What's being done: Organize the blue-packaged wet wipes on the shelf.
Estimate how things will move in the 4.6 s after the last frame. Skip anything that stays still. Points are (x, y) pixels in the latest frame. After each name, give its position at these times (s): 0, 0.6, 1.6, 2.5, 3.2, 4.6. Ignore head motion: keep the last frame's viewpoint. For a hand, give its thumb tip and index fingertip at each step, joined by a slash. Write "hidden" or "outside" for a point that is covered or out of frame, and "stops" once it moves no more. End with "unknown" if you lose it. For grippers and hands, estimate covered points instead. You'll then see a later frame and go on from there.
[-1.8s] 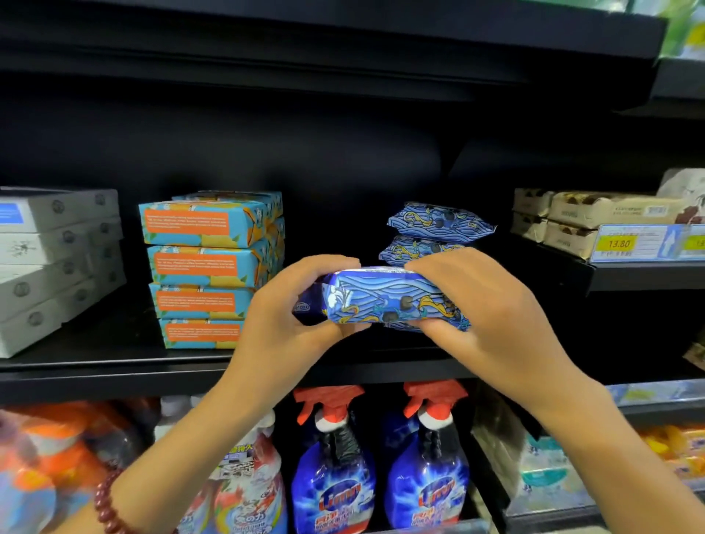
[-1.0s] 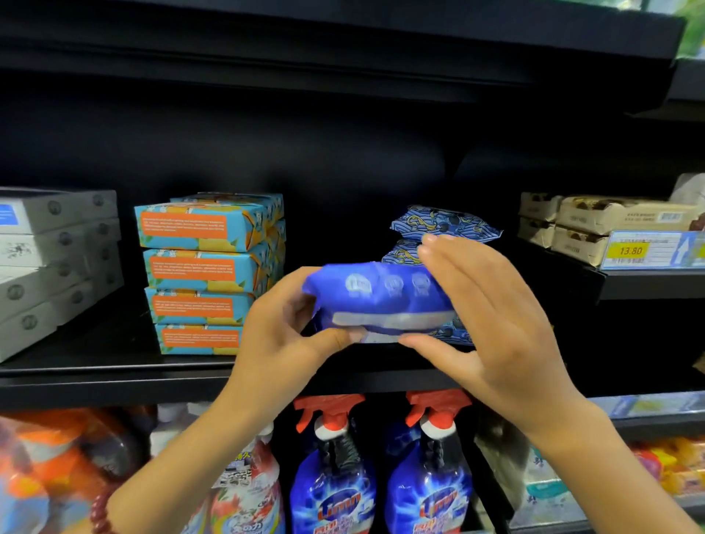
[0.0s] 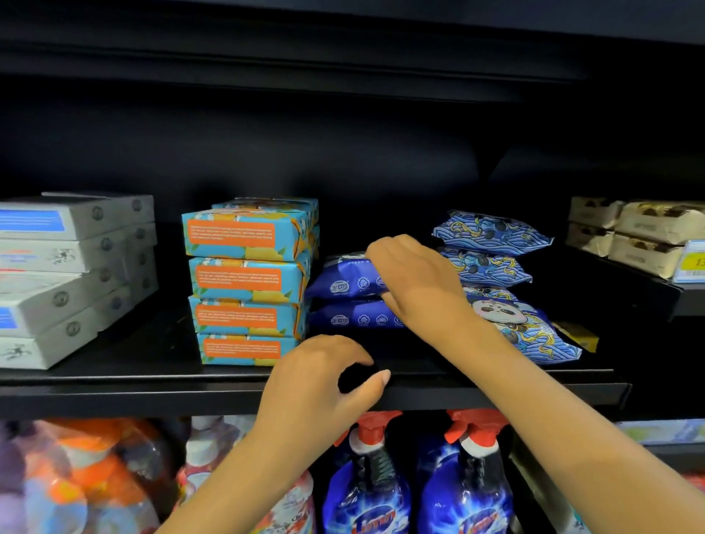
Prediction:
blue panda wet wipes pack: (363, 277) (368, 280) (380, 284) stops
blue panda wet wipes pack: (518, 329) (518, 329) (485, 343) (467, 322) (444, 336) (373, 252)
left hand: (389, 372)/(376, 362) (388, 370)/(375, 360) (467, 338)/(442, 368) (397, 303)/(394, 330) (427, 355)/(425, 303) (399, 378)/(378, 368)
right hand: (392, 277)/(376, 256) (395, 306)/(399, 261) (527, 358)/(503, 332) (534, 317)/(514, 292) (475, 343)/(471, 295) (392, 274)/(401, 231)

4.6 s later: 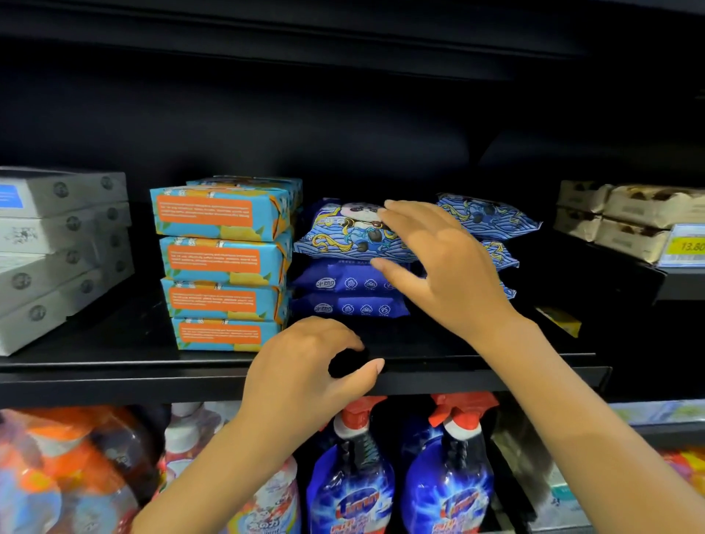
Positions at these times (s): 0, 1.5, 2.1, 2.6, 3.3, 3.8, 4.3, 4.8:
blue panda wet wipes pack: (357, 232) (361, 225) (367, 222) stops
blue panda wet wipes pack: (486, 217) (486, 217) (473, 216) (494, 210) (418, 278) (428, 309) (424, 308) (405, 319)
left hand: (383, 363)/(363, 353) (386, 359)/(366, 354) (385, 361)/(365, 356) (387, 362)/(369, 352) (393, 277)/(395, 272) (399, 332)/(395, 283) (405, 298)/(389, 307) (383, 346)/(368, 296)
right hand: (378, 257)/(388, 213) (374, 268)/(384, 213) (449, 243)/(477, 205) (487, 227)/(503, 200) (414, 299)/(407, 281) (440, 343)/(432, 267) (456, 314)/(452, 290) (433, 333)/(432, 273)

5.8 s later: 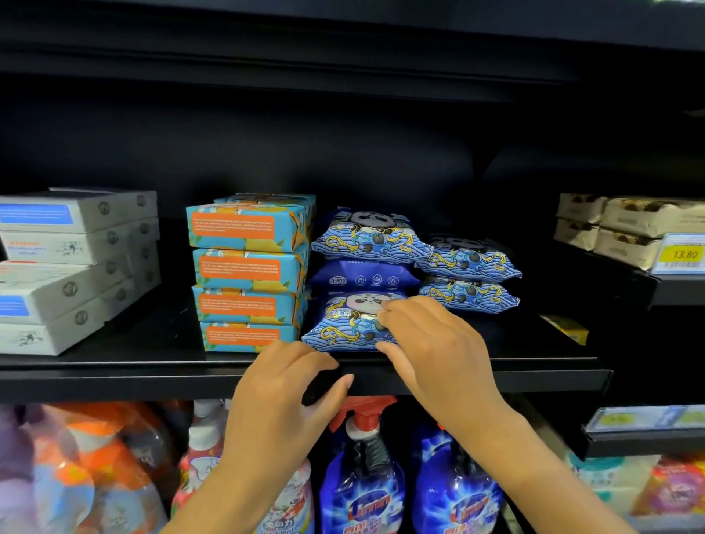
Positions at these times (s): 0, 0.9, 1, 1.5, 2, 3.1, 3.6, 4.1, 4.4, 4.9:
blue panda wet wipes pack: (467, 258) (467, 258) (465, 256) (485, 250) (456, 281) (452, 313) (431, 329) (395, 264) (369, 279) (375, 280)
left hand: (348, 380)/(332, 368) (400, 381)/(384, 367) (402, 380)/(386, 367) (406, 364)/(391, 347) (416, 276)/(414, 279) (398, 304)/(386, 293) (365, 312)/(341, 271) (370, 375)/(358, 372) (373, 368)/(359, 373) (383, 364)/(373, 364)
right hand: (385, 352)/(392, 330) (457, 277)/(472, 242) (460, 276)/(469, 244) (510, 277)/(507, 241) (449, 294)/(437, 273) (458, 317)/(463, 297) (454, 334)/(445, 289) (434, 285)/(424, 250) (401, 297)/(378, 269) (458, 268)/(466, 244)

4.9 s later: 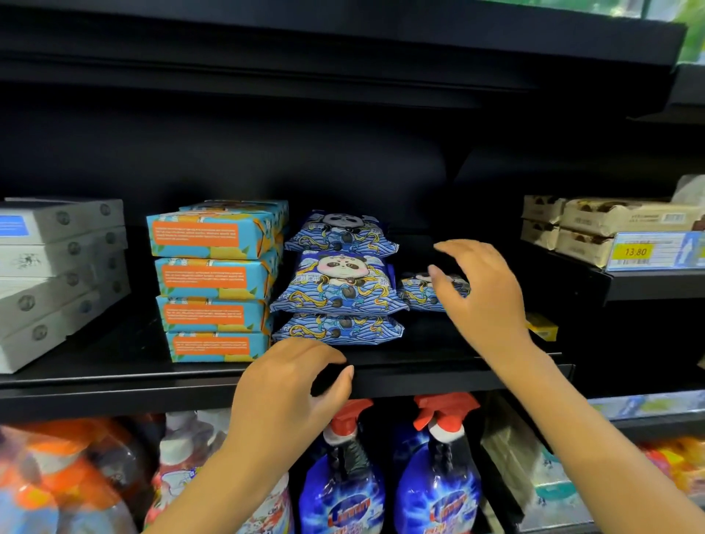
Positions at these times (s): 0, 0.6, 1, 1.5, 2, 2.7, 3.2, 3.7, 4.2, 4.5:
blue panda wet wipes pack: (436, 292) (458, 312) (464, 320) (504, 357) (492, 345) (491, 343) (502, 353) (462, 323) (448, 304) (447, 298)
left hand: (353, 367)/(345, 368) (377, 363)/(367, 368) (377, 363)/(367, 367) (449, 330)/(439, 328) (436, 353)/(410, 303) (435, 351)/(428, 320) (426, 355)/(416, 307) (381, 376)/(363, 367) stops
right hand: (427, 270)/(434, 246) (433, 329)/(433, 288) (446, 347)/(454, 276) (441, 358)/(456, 282) (465, 342)/(485, 290) (480, 364)/(498, 324) (501, 351)/(493, 306) (457, 351)/(454, 309) (447, 311)/(438, 273) (447, 306)/(440, 273)

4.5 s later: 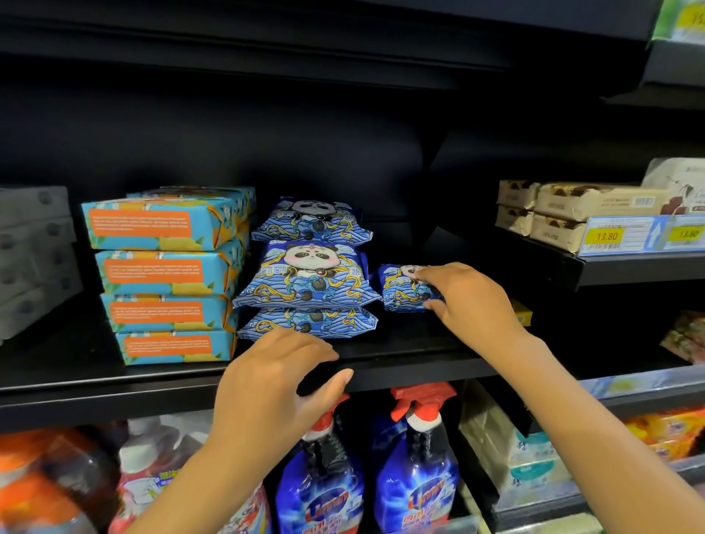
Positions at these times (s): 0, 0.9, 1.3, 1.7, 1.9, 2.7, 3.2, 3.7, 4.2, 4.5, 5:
blue panda wet wipes pack: (308, 322) (308, 322) (308, 322) (320, 309) (327, 321) (335, 318) (389, 257) (429, 218) (426, 218) (429, 217) (438, 217)
blue panda wet wipes pack: (307, 275) (305, 273) (348, 241) (444, 275) (450, 273) (409, 247) (426, 253) stops
blue panda wet wipes pack: (421, 287) (453, 279) stops
left hand: (348, 369)/(334, 360) (347, 370)/(333, 364) (339, 348)/(322, 310) (362, 335)/(334, 279) (364, 359)/(340, 287) (375, 375)/(330, 278) (425, 307)/(371, 236) (458, 247)/(418, 200) (425, 237)/(415, 191) (428, 232)/(417, 191) (403, 262)/(389, 226)
right hand: (422, 295)/(416, 261) (286, 308)/(298, 231) (333, 281)/(365, 208) (420, 308)/(451, 246) (428, 308)/(457, 243) (390, 272)/(398, 230) (431, 278)/(435, 257) (414, 380)/(410, 323) (414, 384)/(409, 327) (414, 383)/(410, 328) (416, 346)/(412, 305)

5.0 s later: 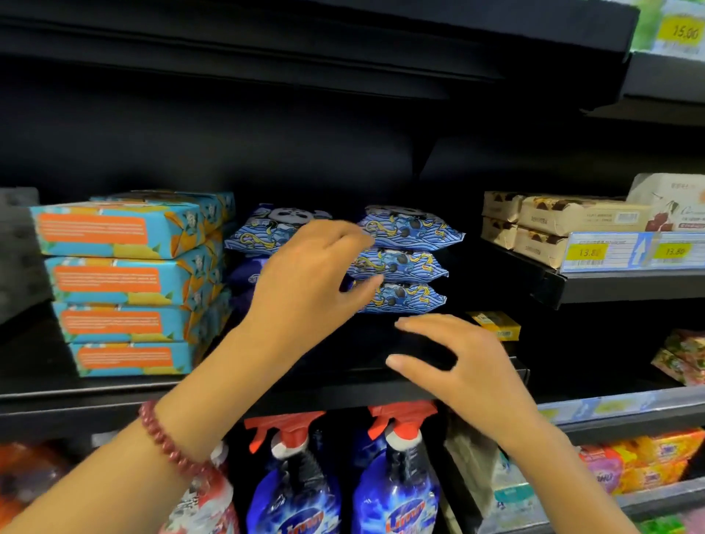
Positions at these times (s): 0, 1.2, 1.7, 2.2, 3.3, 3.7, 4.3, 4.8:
blue panda wet wipes pack: (249, 272) (249, 272) (302, 258) (295, 262) (333, 256) (432, 277) (425, 289) (424, 292)
blue panda wet wipes pack: (275, 229) (291, 233) (422, 328) (449, 335) (402, 323) (412, 340) stops
left hand: (378, 275)/(364, 236) (311, 394)/(295, 352) (333, 309)/(310, 227) (317, 304)/(293, 241) (391, 305)/(337, 221) (462, 330)/(422, 274) (431, 302)/(415, 258) (304, 378)/(289, 332)
right hand: (386, 364)/(386, 319) (277, 276)/(298, 188) (404, 378)/(423, 287) (431, 393)/(449, 298) (406, 344)/(416, 286) (435, 397)/(444, 370) (442, 397)/(444, 371) (351, 340)/(353, 322)

